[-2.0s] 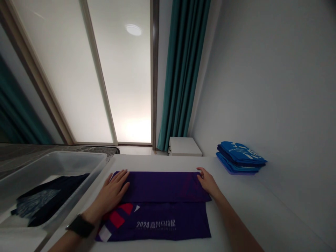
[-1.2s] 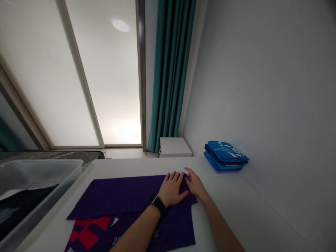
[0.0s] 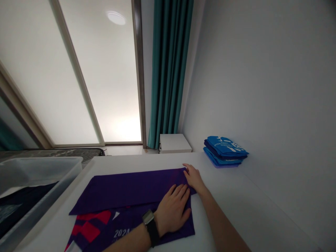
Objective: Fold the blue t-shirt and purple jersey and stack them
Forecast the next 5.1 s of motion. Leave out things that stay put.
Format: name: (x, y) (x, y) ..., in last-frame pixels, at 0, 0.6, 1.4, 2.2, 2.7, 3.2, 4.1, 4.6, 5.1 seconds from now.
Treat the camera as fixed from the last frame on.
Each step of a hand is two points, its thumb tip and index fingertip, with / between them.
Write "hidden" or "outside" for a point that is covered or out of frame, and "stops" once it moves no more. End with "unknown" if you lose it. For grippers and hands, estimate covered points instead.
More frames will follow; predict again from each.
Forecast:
purple jersey: (134, 204) (134, 205) (146, 202) (148, 194) (144, 198) (144, 215) (147, 207) stops
left hand: (192, 211)/(193, 191) (192, 210)/(192, 191) (118, 190)/(123, 178) (108, 206)/(110, 206) (89, 231)/(90, 238) (95, 232)/(108, 213) (93, 189)/(95, 186) (92, 187)/(98, 184) (95, 187)/(100, 182)
right hand: (186, 171)/(182, 164) (190, 181)/(186, 169) (168, 183)/(169, 171) (174, 196)/(174, 196) (177, 218)/(175, 220) (180, 216)/(175, 210) (194, 177)/(193, 173) (193, 177)/(190, 171) (191, 182)/(187, 175)

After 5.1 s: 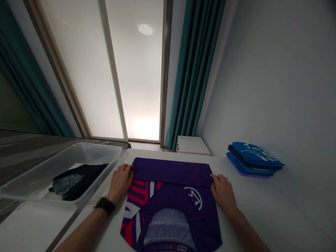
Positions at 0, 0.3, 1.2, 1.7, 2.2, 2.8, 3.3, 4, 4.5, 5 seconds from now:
purple jersey: (171, 197) (172, 196) (172, 196) (172, 196) (172, 196) (173, 193) (175, 190) (176, 177) (175, 192) (175, 200)
left hand: (133, 171)/(135, 168) (161, 179)/(165, 167) (170, 173)/(170, 164) (150, 167)/(149, 160) (147, 166)/(150, 159) (141, 164)/(144, 161) (142, 162)/(142, 160) (141, 152)/(142, 153) (131, 194)/(136, 192) (127, 203)/(130, 204)
right hand: (214, 183)/(209, 176) (186, 178)/(183, 169) (175, 172)/(177, 164) (194, 172)/(199, 165) (198, 169)/(195, 163) (199, 169)/(198, 167) (202, 166)/(198, 166) (209, 159)/(207, 158) (217, 197)/(216, 194) (226, 214)/(222, 208)

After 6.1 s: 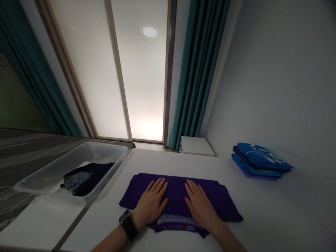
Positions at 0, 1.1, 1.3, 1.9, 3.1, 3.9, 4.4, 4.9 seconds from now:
purple jersey: (177, 200) (177, 200) (176, 200) (176, 199) (185, 200) (184, 199) stops
left hand: (167, 199)/(169, 183) (148, 173)/(149, 173) (140, 171)/(140, 176) (139, 172)/(139, 175) (142, 173)/(142, 171) (144, 172)/(143, 169) (142, 174)/(139, 177) (139, 170)/(141, 173)
right hand: (185, 197)/(184, 184) (201, 181)/(197, 178) (202, 179)/(202, 182) (202, 180)/(202, 182) (134, 205)/(130, 207) (138, 210)/(132, 209) (137, 211)/(131, 209) (138, 208)/(131, 208)

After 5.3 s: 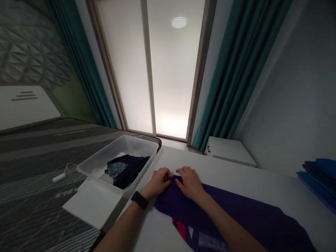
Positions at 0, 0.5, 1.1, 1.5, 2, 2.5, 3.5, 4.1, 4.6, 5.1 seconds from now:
left hand: (169, 181)/(171, 179) (171, 174)/(174, 176) (173, 179)/(173, 181) (172, 178)/(172, 181) (167, 171)/(170, 173) (169, 174)/(169, 177) (168, 173)/(170, 174) (168, 171)/(170, 171) (169, 171)/(171, 169) (270, 237)/(267, 211)
right hand: (178, 179)/(176, 175) (179, 181)/(176, 182) (179, 181)/(177, 183) (179, 181)/(177, 184) (180, 177)/(175, 173) (178, 180)/(174, 177) (186, 204)/(180, 187) (229, 216)/(224, 196) (242, 217)/(241, 198) (284, 218)/(273, 205)

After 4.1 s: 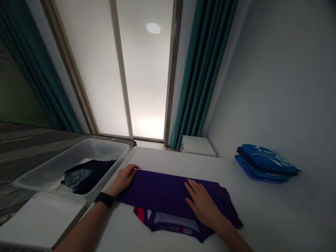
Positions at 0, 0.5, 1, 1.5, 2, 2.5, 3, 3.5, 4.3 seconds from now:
left hand: (136, 170)/(139, 170) (137, 170)/(140, 168) (209, 204)/(210, 187) (222, 220)/(218, 197) (226, 230)/(218, 196) (215, 212)/(213, 192) (154, 200)/(162, 187) (150, 207)/(158, 190) (154, 210)/(163, 191)
right hand: (186, 198)/(184, 183) (196, 196)/(197, 182) (221, 189)/(217, 183) (219, 186)/(220, 189) (219, 188)/(216, 184) (221, 188)/(218, 182) (201, 214)/(199, 217) (202, 232)/(201, 238) (200, 211)/(193, 202)

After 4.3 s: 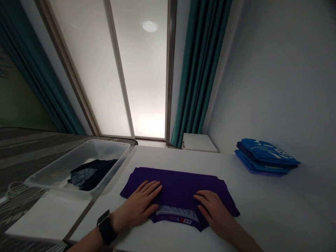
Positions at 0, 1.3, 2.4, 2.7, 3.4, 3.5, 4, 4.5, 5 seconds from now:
purple jersey: (178, 193) (179, 179) (178, 176) (177, 181) (176, 184) stops
left hand: (156, 204)/(164, 186) (149, 158)/(150, 158) (138, 184)/(143, 185) (135, 190)/(138, 191) (153, 188)/(160, 185) (169, 193)/(176, 190) (225, 203)/(226, 203) (226, 204)/(227, 205) (224, 203)/(228, 201)
right hand: (200, 204)/(193, 196) (208, 169)/(207, 169) (223, 196)/(216, 193) (227, 205)/(220, 200) (231, 193)/(227, 190) (229, 194)/(227, 190) (232, 200)/(227, 190) (235, 203)/(227, 203) (237, 210)/(231, 212)

